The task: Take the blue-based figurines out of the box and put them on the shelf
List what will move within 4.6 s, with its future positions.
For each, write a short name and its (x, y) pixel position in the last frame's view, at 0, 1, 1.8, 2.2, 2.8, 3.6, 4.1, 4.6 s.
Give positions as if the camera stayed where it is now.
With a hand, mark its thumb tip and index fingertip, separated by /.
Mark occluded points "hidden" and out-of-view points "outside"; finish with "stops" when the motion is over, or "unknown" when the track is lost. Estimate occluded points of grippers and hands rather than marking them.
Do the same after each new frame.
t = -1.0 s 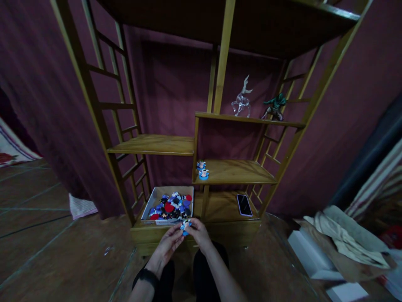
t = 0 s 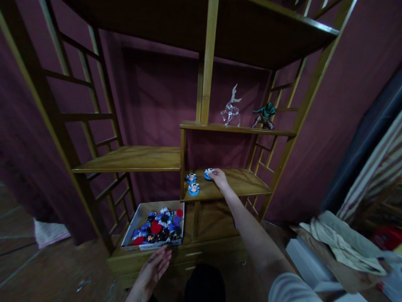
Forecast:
small figurine on a blue base: (209, 174) (207, 178) (206, 179) (204, 182) stops
round light-blue figurine base: hidden hidden hidden hidden hidden hidden (160, 215) (142, 215)
left hand: (166, 254)/(165, 246) (166, 254)/(165, 247) (166, 254)/(167, 247) (161, 256)/(161, 249) (144, 220)/(142, 216) (141, 215)/(140, 211) (155, 215)/(155, 213) (141, 216)/(140, 211)
right hand: (207, 174)/(211, 172) (205, 183)/(206, 176) (204, 183)/(206, 177) (208, 181)/(211, 173) (172, 226)/(168, 225) (169, 220)/(168, 217) (164, 214)/(166, 212) (162, 216)/(159, 215)

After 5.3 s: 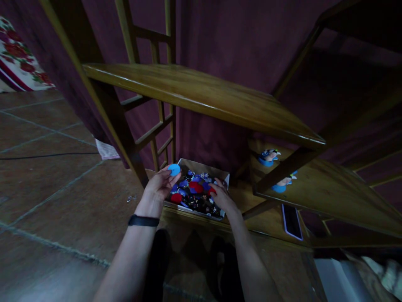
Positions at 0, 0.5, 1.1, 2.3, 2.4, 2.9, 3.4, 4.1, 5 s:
round light-blue figurine base: (174, 169) (176, 170) (178, 171) (178, 172) (178, 172) (178, 171) (178, 172) (186, 174) (172, 168)
left hand: (173, 173)/(173, 165) (175, 173)/(175, 165) (178, 174)/(179, 167) (177, 174)/(177, 167) (177, 174)/(177, 166) (177, 174)/(177, 166) (177, 174)/(177, 167) (183, 176)/(183, 170) (169, 171)/(171, 165)
right hand: (213, 193)/(208, 187) (214, 208)/(206, 213) (214, 201)/(208, 200) (223, 189)/(219, 186) (222, 189)/(219, 184) (210, 187)/(208, 185) (212, 185)/(208, 182) (212, 186)/(210, 178) (218, 207)/(211, 210)

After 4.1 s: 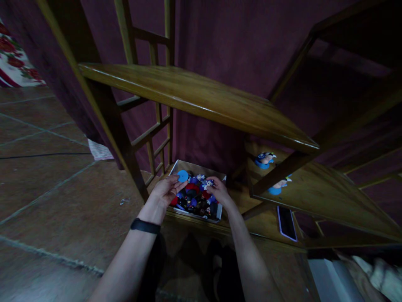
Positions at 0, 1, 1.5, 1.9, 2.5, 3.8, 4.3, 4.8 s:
round light-blue figurine base: (182, 176) (169, 170) (174, 172) (178, 172) (193, 180) (198, 182) stops
left hand: (179, 178)/(180, 172) (165, 172)/(167, 167) (170, 174)/(172, 168) (174, 175)/(176, 169) (191, 180)/(192, 178) (201, 181)/(200, 181) (200, 181)/(198, 183) (198, 183)/(197, 184)
right hand: (208, 188)/(206, 180) (214, 209)/(208, 212) (217, 188)/(215, 184) (215, 189)/(212, 183) (209, 182)/(205, 181) (206, 181)/(204, 179) (205, 184)/(203, 181) (204, 185)/(200, 182)

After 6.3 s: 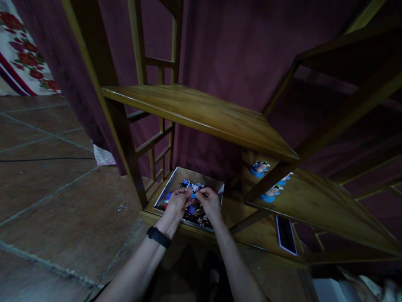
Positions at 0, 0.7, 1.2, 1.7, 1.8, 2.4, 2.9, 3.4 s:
small figurine on a blue base: (285, 179) (285, 179) (285, 179) (285, 179) (285, 179) (285, 179) (293, 175) (366, 199)
small white and dark character figure: (195, 189) (201, 190) (198, 192) (197, 187) (197, 187) (188, 183) (191, 183) (193, 183)
left hand: (194, 191)/(193, 189) (198, 190)/(197, 186) (196, 192)/(195, 189) (195, 192)/(195, 187) (195, 192)/(195, 188) (186, 190)/(185, 186) (188, 189)/(189, 185) (190, 191)/(191, 185)
right hand: (198, 193)/(198, 194) (202, 192)/(199, 187) (200, 194)/(196, 188) (202, 192)/(199, 189) (201, 192)/(199, 190) (300, 197)/(293, 185) (290, 177)/(289, 170) (358, 201)/(362, 195)

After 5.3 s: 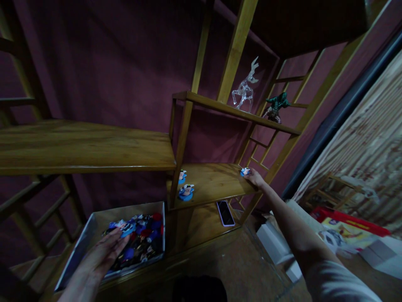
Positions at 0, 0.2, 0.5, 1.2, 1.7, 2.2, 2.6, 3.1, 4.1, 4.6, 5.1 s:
round light-blue figurine base: (128, 231) (133, 229) (139, 228) (138, 238) (136, 236) (137, 233) (137, 234) (136, 238) (138, 240) (133, 231) (135, 233)
small white and dark character figure: (121, 225) (127, 224) (134, 222) (144, 230) (144, 231) (141, 232) (140, 234) (137, 231) (139, 229) (140, 231) (143, 233)
left hand: (123, 234)/(122, 228) (125, 234)/(124, 229) (131, 233)/(129, 228) (139, 232)/(135, 236) (139, 235)/(136, 237) (135, 232)/(134, 232) (136, 233)/(135, 230) (136, 233)/(134, 234) (135, 235)/(135, 233) (136, 232)/(133, 229) (139, 234)/(137, 232)
right hand: (244, 176)/(245, 169) (250, 175)/(253, 167) (189, 239)/(185, 234) (144, 236)/(143, 229) (143, 236)/(142, 230) (143, 233)/(141, 226) (143, 234)/(142, 227) (141, 235)/(140, 230) (143, 234)/(143, 232) (141, 236)/(139, 227) (141, 236)/(137, 230)

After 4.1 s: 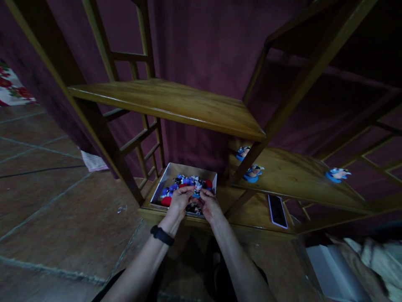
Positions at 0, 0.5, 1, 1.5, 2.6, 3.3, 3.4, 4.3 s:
round light-blue figurine base: (197, 195) (194, 186) (195, 188) (195, 190) (196, 194) (197, 184) stops
left hand: (196, 190)/(195, 188) (197, 188)/(194, 184) (198, 191)/(196, 188) (192, 190)/(191, 186) (196, 192)/(194, 187) (198, 190)/(197, 179) (198, 190)/(197, 181) (196, 192)/(195, 184)

